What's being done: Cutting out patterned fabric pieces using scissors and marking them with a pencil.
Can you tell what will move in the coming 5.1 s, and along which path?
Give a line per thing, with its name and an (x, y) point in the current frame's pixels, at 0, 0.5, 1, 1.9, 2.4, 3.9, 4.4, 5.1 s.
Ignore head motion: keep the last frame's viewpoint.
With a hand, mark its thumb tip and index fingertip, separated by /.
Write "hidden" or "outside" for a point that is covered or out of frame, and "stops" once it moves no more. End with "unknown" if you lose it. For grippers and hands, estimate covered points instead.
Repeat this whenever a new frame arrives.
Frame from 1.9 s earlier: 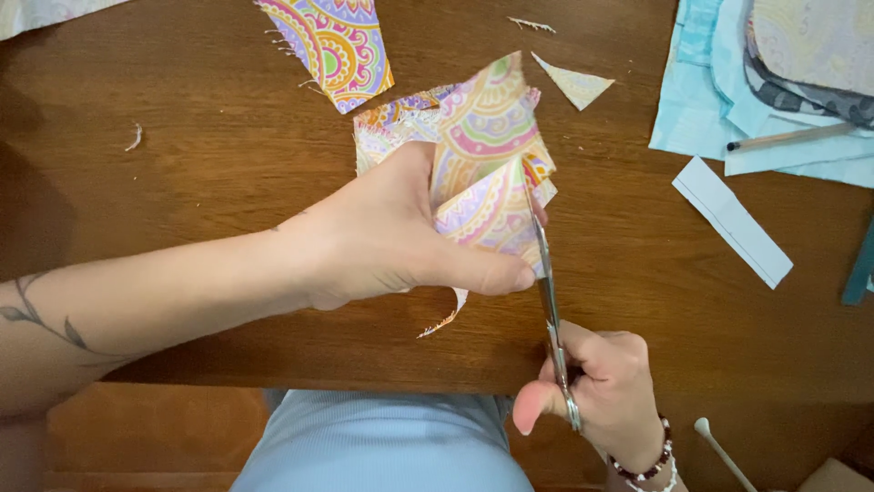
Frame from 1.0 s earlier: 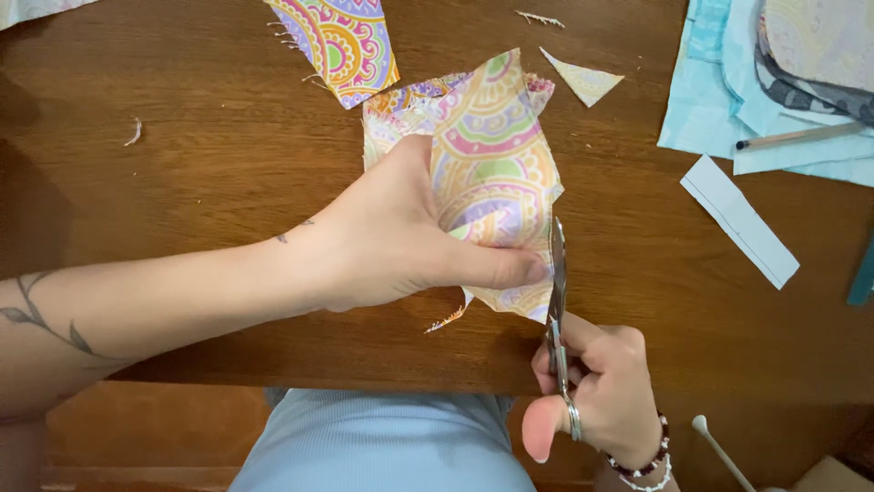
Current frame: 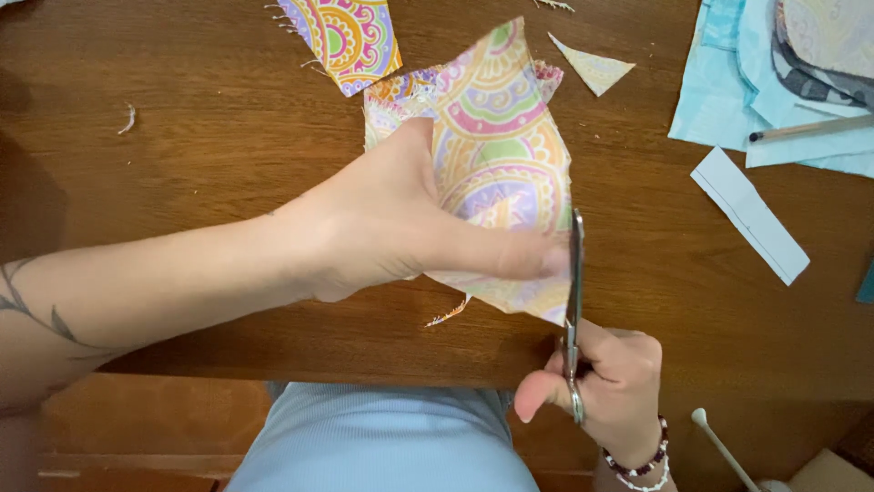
metal scissors: (574, 317) (570, 339) (569, 331) (570, 341) (571, 373) (572, 343) (581, 338) (574, 334)
paisley patterned fabric piece: (503, 178) (501, 198) (507, 201) (512, 196) (503, 212) (503, 241) (514, 238) (514, 242)
left hand: (557, 258)/(529, 220) (552, 272)/(520, 226) (541, 276)/(462, 195) (550, 273)/(475, 168) (551, 251)/(543, 219) (540, 295)/(524, 270) (553, 270)/(553, 273) (552, 268)/(462, 270)
right hand: (521, 403)/(559, 374) (547, 448)/(563, 376) (543, 443)/(557, 378) (513, 407)/(554, 383) (540, 447)/(555, 391) (527, 429)/(547, 353) (561, 454)/(560, 393) (541, 452)/(551, 384)

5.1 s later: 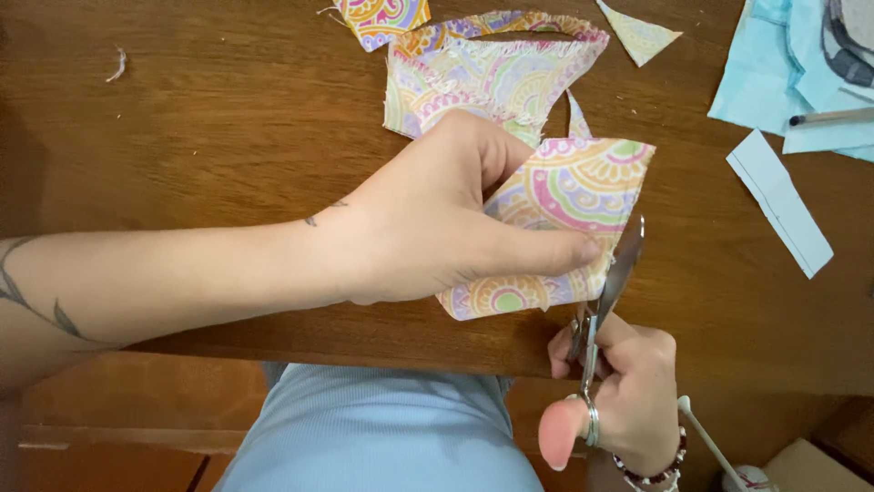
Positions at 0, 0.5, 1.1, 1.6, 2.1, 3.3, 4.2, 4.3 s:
metal scissors: (597, 321) (597, 314) (597, 312) (595, 307) (599, 301) (726, 295) outside outside
paisley patterned fabric piece: (557, 219) (562, 216) (561, 208) (554, 258) (557, 262) (544, 255) (603, 290) (597, 290)
left hand: (597, 249)/(498, 248) (601, 243)/(548, 263) (599, 242)/(546, 257) (617, 228)/(581, 249) (617, 230)/(576, 254) (595, 200)/(548, 220) (562, 363)/(642, 182) (549, 306)/(650, 160)
right hand: (563, 444)/(567, 371) (549, 427)/(573, 379) (535, 396)/(570, 376) (540, 421)/(566, 369) (541, 404)/(563, 364) (677, 391)/(617, 345) (683, 226)/(784, 164) (653, 204)/(768, 145)

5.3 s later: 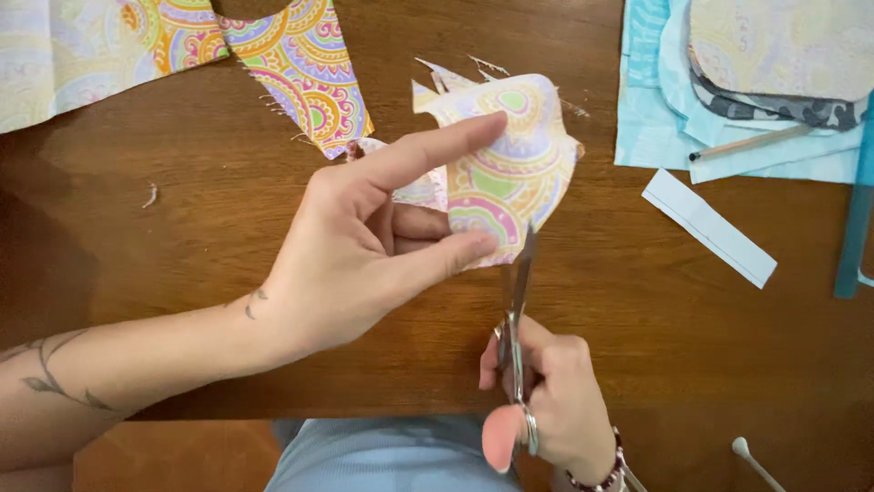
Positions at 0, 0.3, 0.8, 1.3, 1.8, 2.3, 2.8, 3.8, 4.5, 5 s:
metal scissors: (515, 332) (517, 313) (519, 309) (522, 308) (523, 305) (517, 320) (527, 324) (516, 314) (528, 320) (524, 311)
paisley patterned fabric piece: (512, 171) (501, 156) (504, 169) (503, 163) (506, 161) (498, 161) (510, 199) (494, 170) (517, 220) (514, 210)
left hand: (485, 246)/(491, 125) (485, 245)/(494, 120) (486, 249)/(497, 132) (487, 249)/(496, 126) (489, 252)/(499, 127) (482, 217)/(500, 141) (499, 269)/(521, 164) (486, 211)/(498, 123) (499, 270)/(522, 202) (498, 263)/(523, 190)
right hand: (507, 440)/(497, 382) (499, 429)/(499, 373) (494, 422)/(503, 371) (482, 407)/(508, 382) (469, 389)/(519, 382) (491, 430)/(510, 385) (500, 436)/(500, 382) (473, 407)/(510, 388) (495, 436)/(491, 375) (478, 405)/(503, 383)

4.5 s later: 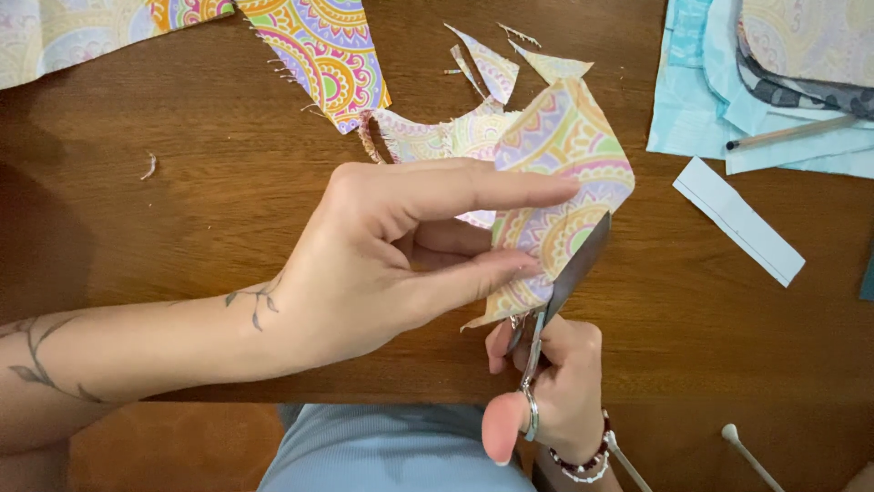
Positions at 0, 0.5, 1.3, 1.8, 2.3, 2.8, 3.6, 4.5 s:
metal scissors: (546, 314) (542, 305) (540, 313) (551, 319) (552, 311) (563, 313) (567, 304) (574, 307)
paisley patterned fabric piece: (553, 212) (551, 200) (541, 203) (549, 248) (549, 242) (557, 260) (557, 262) (556, 276)
left hand: (529, 266)/(561, 192) (527, 258)/(563, 178) (528, 232)/(550, 177) (532, 281)/(563, 224) (529, 278)/(563, 215) (539, 298)/(580, 228) (540, 301)/(579, 241) (544, 314)/(583, 253)
right hand: (510, 437)/(503, 368) (492, 402)/(514, 377) (488, 426)/(515, 379) (494, 426)/(512, 379) (480, 402)/(511, 381) (500, 415)/(508, 377) (491, 396)/(512, 373) (516, 417)/(520, 368)

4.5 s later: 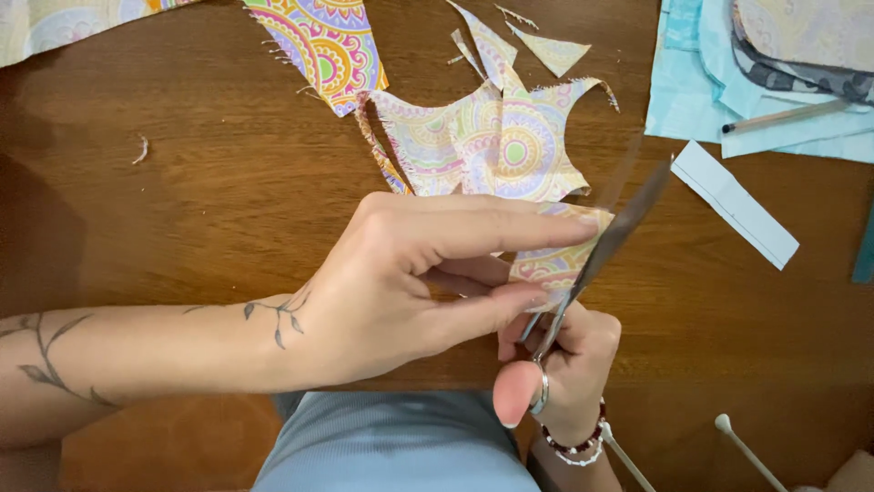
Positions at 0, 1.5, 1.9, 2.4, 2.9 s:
metal scissors: (574, 291) (669, 243) (660, 249) (674, 247) (679, 251)
paisley patterned fabric piece: (557, 254) (735, 148) (859, 64) outside outside
left hand: (546, 294)/(585, 231) (698, 122)/(759, 114) outside outside (760, 54)/(793, 3)
right hand: (517, 399)/(519, 354) (622, 274)/(654, 290) (654, 304)/(674, 290) (673, 300)/(692, 285) (694, 302)/(702, 278)

